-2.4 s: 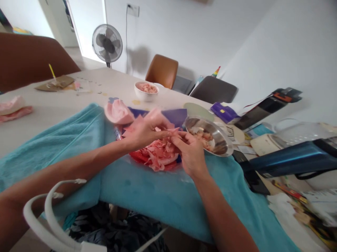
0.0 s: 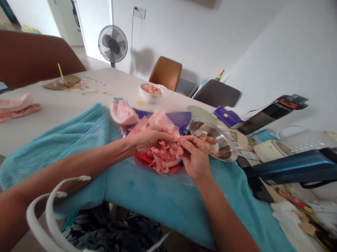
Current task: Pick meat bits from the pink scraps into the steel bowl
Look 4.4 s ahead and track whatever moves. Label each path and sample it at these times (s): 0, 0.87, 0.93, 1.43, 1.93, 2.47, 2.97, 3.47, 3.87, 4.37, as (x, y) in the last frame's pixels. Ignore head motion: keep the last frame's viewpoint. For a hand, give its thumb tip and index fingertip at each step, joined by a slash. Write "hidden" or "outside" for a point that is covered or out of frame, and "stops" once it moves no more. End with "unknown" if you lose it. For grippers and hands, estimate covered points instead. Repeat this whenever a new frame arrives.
small pink meat bit: (180, 141) (217, 137) (215, 136) hidden hidden hidden hidden hidden hidden hidden
small pink meat bit: hidden hidden hidden hidden (178, 143) (185, 142) hidden hidden hidden hidden
left hand: (175, 139)/(171, 141) (175, 140)/(167, 140) (176, 140)/(167, 140) (174, 139)/(166, 141) (176, 141)/(171, 144) (174, 139)/(173, 139) (173, 132)/(171, 135) (174, 133)/(172, 137) (176, 144)/(177, 139) (178, 140)/(178, 139)
right hand: (180, 140)/(181, 141) (222, 132)/(217, 135) (219, 133)/(216, 136) (173, 145)/(174, 134) (181, 141)/(180, 140) (189, 141)/(185, 136) (225, 135)/(223, 135) (181, 140)/(183, 131) (182, 138)/(179, 135) (177, 140)/(175, 138)

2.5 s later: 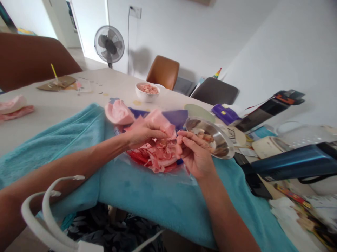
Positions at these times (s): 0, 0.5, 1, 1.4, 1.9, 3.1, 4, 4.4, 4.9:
left hand: (168, 137)/(167, 138) (167, 130)/(166, 133) (169, 131)/(167, 135) (170, 142)/(171, 137) (172, 138)/(173, 137) (169, 141)/(167, 147) (168, 141)/(168, 147) (165, 145)/(168, 149) (166, 131)/(165, 134)
right hand: (183, 138)/(179, 134) (221, 132)/(219, 132) (176, 138)/(177, 129) (176, 136)/(173, 133) (171, 139)/(170, 136) (172, 139)/(170, 142) (170, 140)/(169, 140) (179, 139)/(177, 141) (189, 134)/(185, 131)

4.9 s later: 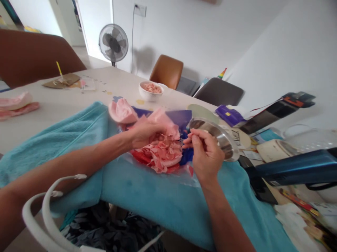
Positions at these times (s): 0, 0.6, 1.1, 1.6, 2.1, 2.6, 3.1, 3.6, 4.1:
large pink meat scrap: (170, 129) (166, 124) (166, 124) (166, 124) (166, 124) (166, 124) (166, 123) (168, 121) (167, 124)
left hand: (170, 131)/(169, 134) (156, 116)/(158, 115) (157, 115)/(161, 113) (158, 114)/(161, 112) (160, 116)/(163, 113) (161, 115)/(164, 114) (165, 117)/(163, 120) (169, 121)/(171, 118) (166, 123)/(172, 121)
right hand: (193, 135)/(189, 132) (164, 139)/(155, 138) (162, 131)/(157, 134) (164, 124)/(162, 126) (166, 126)/(165, 130) (216, 121)/(215, 121) (182, 124)/(178, 117) (173, 119)/(169, 119) (171, 119)/(168, 120)

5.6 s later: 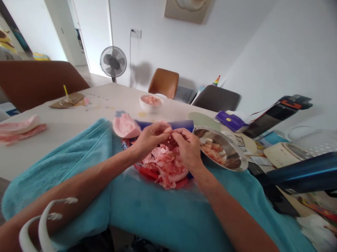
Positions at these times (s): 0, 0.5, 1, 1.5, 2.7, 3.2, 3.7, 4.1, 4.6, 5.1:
left hand: (174, 132)/(172, 131) (174, 134)/(174, 131) (171, 139)/(178, 137) (174, 139)/(177, 140) (169, 133)/(169, 129) (172, 137)/(172, 131) (170, 140)/(172, 133) (173, 138)/(172, 131) (171, 133)/(172, 132) (175, 133)/(176, 134)
right hand: (173, 132)/(171, 136) (178, 130)/(176, 132) (172, 136)/(170, 137) (175, 140)/(172, 145) (176, 131)/(175, 133) (174, 136)/(170, 136) (174, 139)/(171, 140) (176, 140)/(176, 139) (176, 136)/(172, 136) (177, 136)/(175, 138)

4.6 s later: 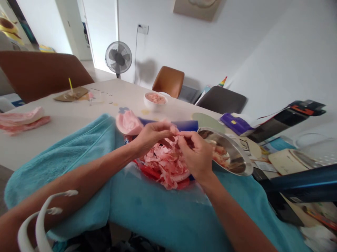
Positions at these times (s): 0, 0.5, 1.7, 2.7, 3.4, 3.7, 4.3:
small pink meat bit: (177, 134) (181, 135) (191, 129) hidden hidden hidden hidden
left hand: (176, 133)/(177, 131) (180, 132)/(181, 133) (173, 137)/(174, 134) (179, 143)/(180, 142) (177, 147)/(177, 150) (180, 148)/(178, 149) (182, 141)/(181, 142)
right hand: (181, 135)/(176, 135) (182, 136)/(179, 137) (199, 128)/(201, 131) (178, 142)/(179, 144) (181, 148)/(180, 153) (181, 147)/(181, 153) (182, 143)/(182, 135)

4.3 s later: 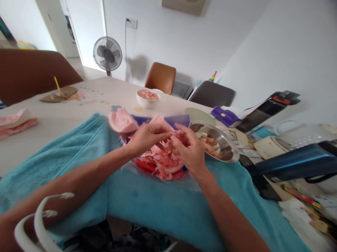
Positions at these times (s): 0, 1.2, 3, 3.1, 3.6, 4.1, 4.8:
large pink meat scrap: (168, 130) (164, 129) (177, 134) (179, 133) (181, 133) (184, 140) (176, 130)
left hand: (174, 134)/(173, 135) (165, 136)/(164, 141) unknown
right hand: (174, 136)/(174, 129) (169, 138)/(172, 143) (183, 145)/(184, 147) (185, 144)/(185, 146) (189, 143)/(190, 144) (192, 140)/(193, 142) (179, 143)/(173, 141)

